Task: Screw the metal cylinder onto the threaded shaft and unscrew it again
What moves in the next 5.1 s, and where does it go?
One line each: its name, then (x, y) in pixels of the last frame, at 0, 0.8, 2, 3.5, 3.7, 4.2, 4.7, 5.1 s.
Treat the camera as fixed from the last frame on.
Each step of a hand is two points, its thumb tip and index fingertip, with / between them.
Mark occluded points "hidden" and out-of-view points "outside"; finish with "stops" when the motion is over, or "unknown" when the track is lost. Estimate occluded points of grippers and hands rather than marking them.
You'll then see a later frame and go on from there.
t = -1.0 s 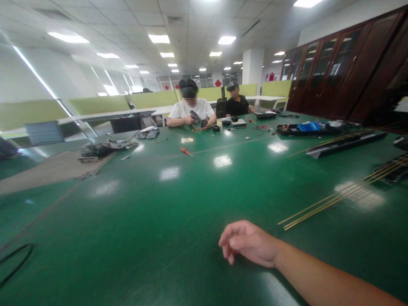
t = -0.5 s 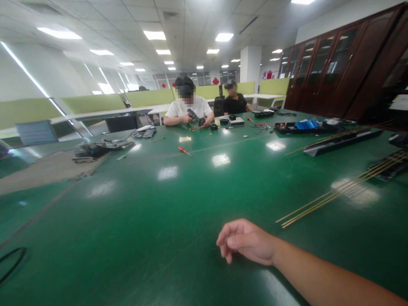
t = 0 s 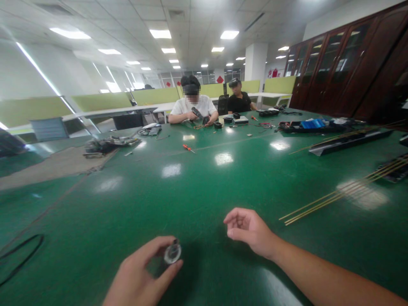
silver metal cylinder: (172, 253) (211, 244) stops
left hand: (178, 263)/(174, 251) (215, 249)/(215, 235) (217, 247)/(218, 240) stops
right hand: (226, 236)/(226, 225) (230, 244)/(221, 230) (224, 244)/(220, 241) (224, 244)/(223, 242) stops

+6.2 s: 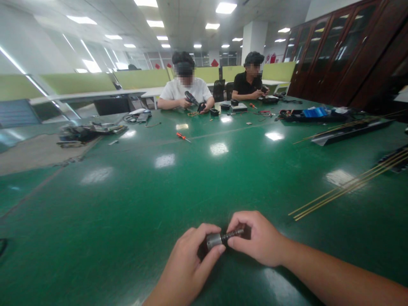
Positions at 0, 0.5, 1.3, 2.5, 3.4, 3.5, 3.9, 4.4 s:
silver metal cylinder: (214, 240) (213, 239) (213, 239) (211, 238) (208, 236) (208, 237) (207, 236) (204, 236)
left hand: (220, 247)/(221, 238) (220, 246)/(220, 239) (220, 245)/(220, 238) (219, 244)/(219, 237) (217, 242)/(216, 234) (216, 242)/(215, 234) (215, 240)/(214, 233) (212, 239)/(211, 233)
right hand: (230, 243)/(231, 242) (230, 242)/(231, 241) (231, 242)/(231, 241) (230, 240)/(232, 239) (231, 235)/(233, 235) (231, 235)/(234, 235) (232, 233)/(235, 234) (235, 230)/(239, 229)

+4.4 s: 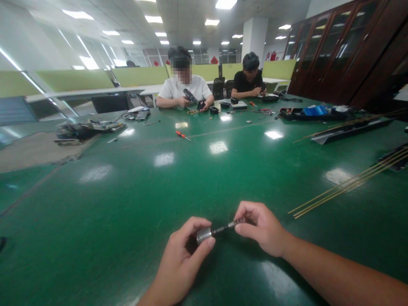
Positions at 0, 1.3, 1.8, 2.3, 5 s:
silver metal cylinder: (204, 235) hidden hidden hidden (186, 257)
dark threaded shaft: (228, 226) hidden hidden hidden (202, 242)
right hand: (235, 228)/(239, 227) (251, 193)/(254, 202) (250, 197)/(253, 204) (244, 255)/(235, 242) (230, 236)/(224, 218)

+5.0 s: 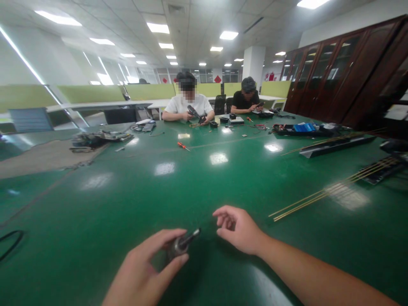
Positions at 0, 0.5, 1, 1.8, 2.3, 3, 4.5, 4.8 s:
silver metal cylinder: (178, 247) (200, 232) (203, 237) (204, 236) (203, 235) stops
dark threaded shaft: (192, 236) (215, 226) (219, 231) stops
left hand: (191, 250)/(191, 234) (203, 239)/(205, 226) (206, 246)/(209, 232) (206, 243)/(210, 231) (206, 243)/(209, 230) (205, 242)/(209, 230) stops
right hand: (217, 235)/(213, 219) (221, 241)/(213, 224) (217, 242)/(212, 235) (215, 239)/(214, 236) (216, 239)/(215, 236) (216, 238)/(215, 236) (216, 238)/(217, 236) (217, 237)/(219, 235)

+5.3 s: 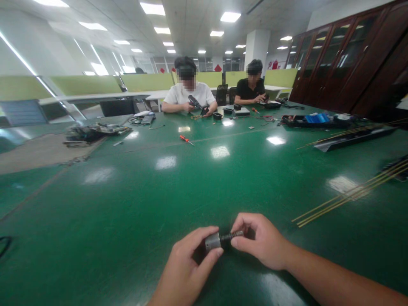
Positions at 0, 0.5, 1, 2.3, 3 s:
right hand: (233, 243)/(235, 241) (233, 242)/(236, 240) (234, 240)/(237, 239) (235, 237)/(240, 235) (236, 235)/(241, 232)

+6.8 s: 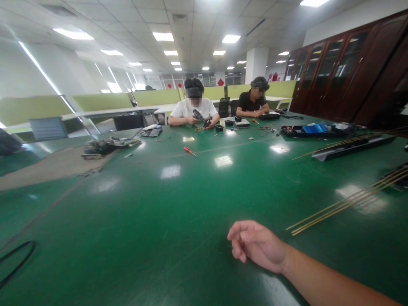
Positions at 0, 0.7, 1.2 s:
right hand: (241, 238)/(231, 239) (239, 240)/(230, 240) (240, 251)/(228, 223)

